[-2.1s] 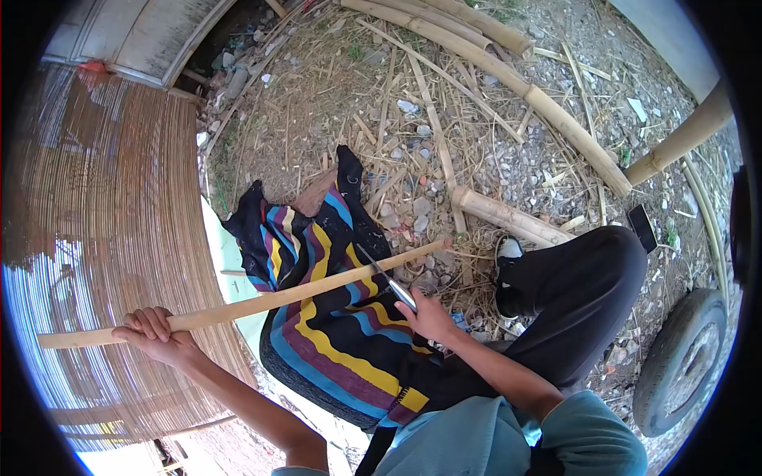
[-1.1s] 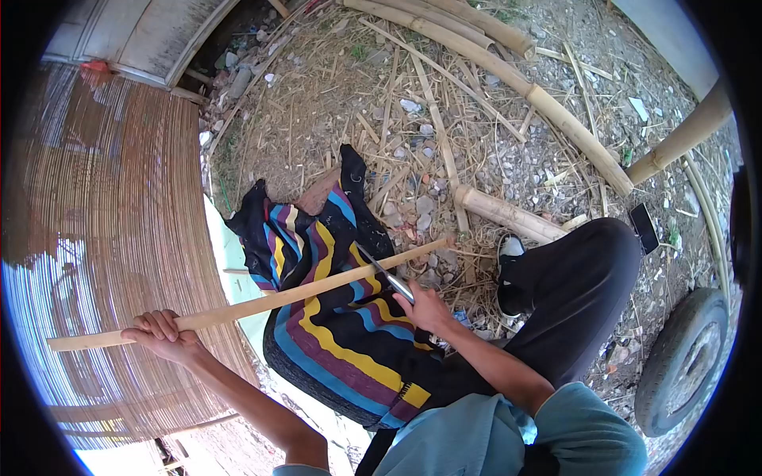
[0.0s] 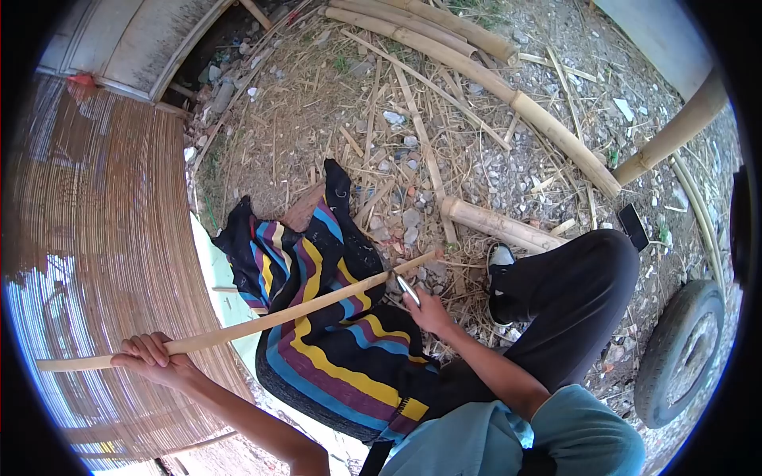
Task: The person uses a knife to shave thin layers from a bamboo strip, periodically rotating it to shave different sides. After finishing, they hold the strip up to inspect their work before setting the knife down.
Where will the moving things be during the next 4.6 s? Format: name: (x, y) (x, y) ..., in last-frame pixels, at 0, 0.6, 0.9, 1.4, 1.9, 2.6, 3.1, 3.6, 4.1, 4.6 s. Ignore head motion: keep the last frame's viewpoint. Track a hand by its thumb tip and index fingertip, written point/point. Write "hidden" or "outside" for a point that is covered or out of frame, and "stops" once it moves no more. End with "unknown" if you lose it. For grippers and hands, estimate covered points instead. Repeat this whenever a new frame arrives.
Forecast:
long flat bamboo strip: (248, 327) (238, 329) (230, 322) (224, 320) (241, 309) (238, 310) (237, 304) (241, 299) (246, 314) (243, 316)
metal-handled knife: (400, 281) (399, 280) (399, 281) (396, 273) (383, 285) (372, 291) (378, 280) (399, 271) (375, 286) (366, 291)
left hand: (115, 362)/(137, 353) (115, 358)/(136, 347) (194, 316)/(220, 313) (266, 280)/(295, 302) (260, 274)/(280, 300) (260, 276)/(282, 302) (264, 270)/(286, 296) (260, 268)/(281, 292) (253, 284)/(276, 305) (255, 284)/(278, 307)
right hand: (405, 292)/(413, 291) (405, 292)/(412, 296) (400, 295)/(410, 288) (396, 281)/(403, 268) (389, 299)/(397, 291) (377, 303)/(384, 293) (383, 292)/(391, 286) (400, 282)/(407, 276) (381, 295)/(390, 290) (370, 301)/(382, 296)

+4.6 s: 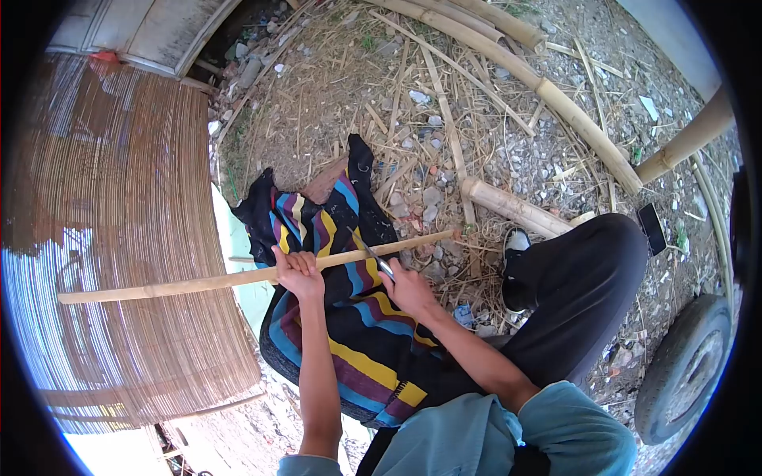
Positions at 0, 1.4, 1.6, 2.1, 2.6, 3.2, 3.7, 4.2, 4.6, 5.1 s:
long flat bamboo strip: (254, 276) (255, 264) (259, 272) (260, 269) (259, 267) (261, 262) (267, 262) (271, 250) (263, 251) (257, 272)
metal-handled knife: (380, 262) (408, 251) (443, 248) (441, 247) (453, 251) (464, 254) (471, 248) (472, 243) (476, 244) (416, 252)
left hand: (269, 245)/(290, 269) (275, 235)/(299, 260) (274, 243)/(296, 268) (274, 241)/(296, 265) (277, 238)/(299, 264) (278, 233)/(299, 259) (297, 241)/(289, 229) (277, 236)/(306, 225) (281, 233)/(312, 227) (225, 261)/(264, 264)
right hand: (382, 272)/(395, 268) (408, 261)/(418, 255) (437, 256)/(446, 255) (438, 252)/(446, 252) (450, 259)/(459, 258) (458, 259)/(467, 260) (464, 249)/(468, 254) (464, 249)/(468, 253) (468, 248)/(471, 257) (417, 264)/(423, 253)

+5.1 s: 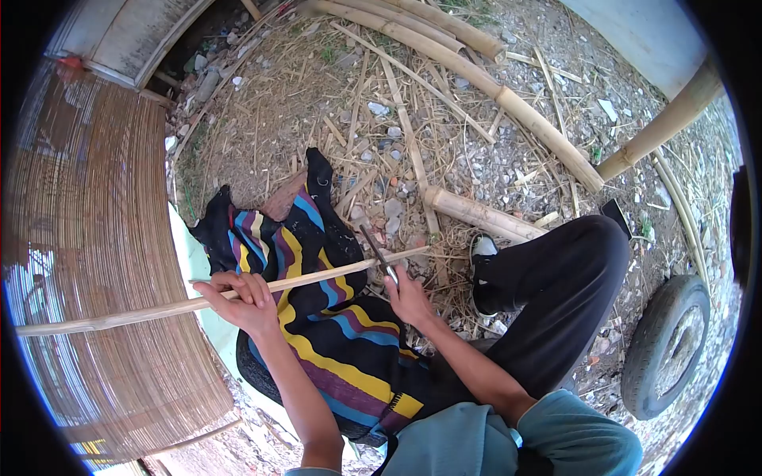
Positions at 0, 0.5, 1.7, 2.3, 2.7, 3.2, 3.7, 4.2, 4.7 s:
long flat bamboo strip: (226, 296) (228, 290) (255, 289) stops
metal-handled knife: (386, 264) (393, 262) (410, 257) (420, 258) (442, 268) (428, 260) (430, 260) (440, 266) (426, 260)
right hand: (388, 277)/(393, 265) (393, 273)/(400, 269) (409, 264)/(416, 263) (419, 266)/(428, 264) (438, 274)/(445, 272) (427, 267)/(434, 267) (426, 264)/(435, 263) (441, 272)/(449, 269) (421, 268)/(432, 266)

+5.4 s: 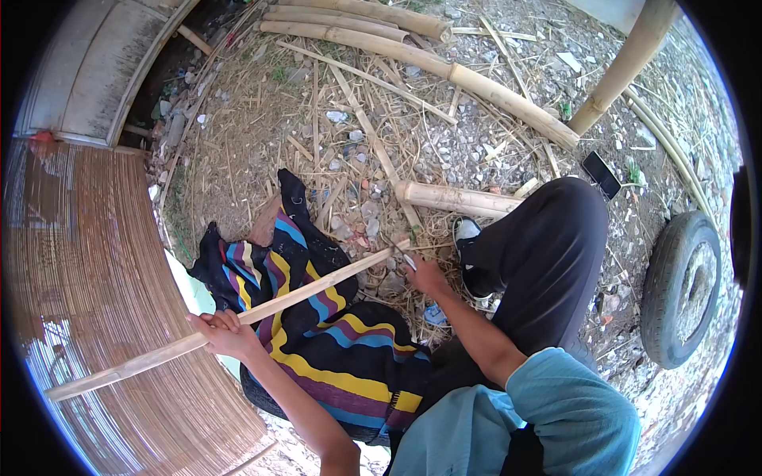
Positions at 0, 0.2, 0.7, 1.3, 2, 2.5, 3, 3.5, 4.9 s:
metal-handled knife: (404, 255) (396, 256) (395, 259) (385, 269) (376, 265) (368, 270) (366, 271) (381, 264) (420, 258)
left hand: (188, 314)/(209, 319) (186, 315)/(207, 320) (188, 316)/(207, 320) (189, 317)/(208, 320) (191, 311)/(209, 314) (190, 308)/(208, 310) (192, 308)/(209, 310) (191, 305)/(209, 307) (193, 299)/(214, 309)
right hand: (405, 263)/(415, 259) (398, 265)/(408, 259) (399, 268)/(407, 263) (391, 275)/(401, 269) (383, 271)/(391, 264) (375, 277)/(384, 271) (372, 278)/(383, 272) (384, 271)/(393, 266) (419, 265)/(431, 262)

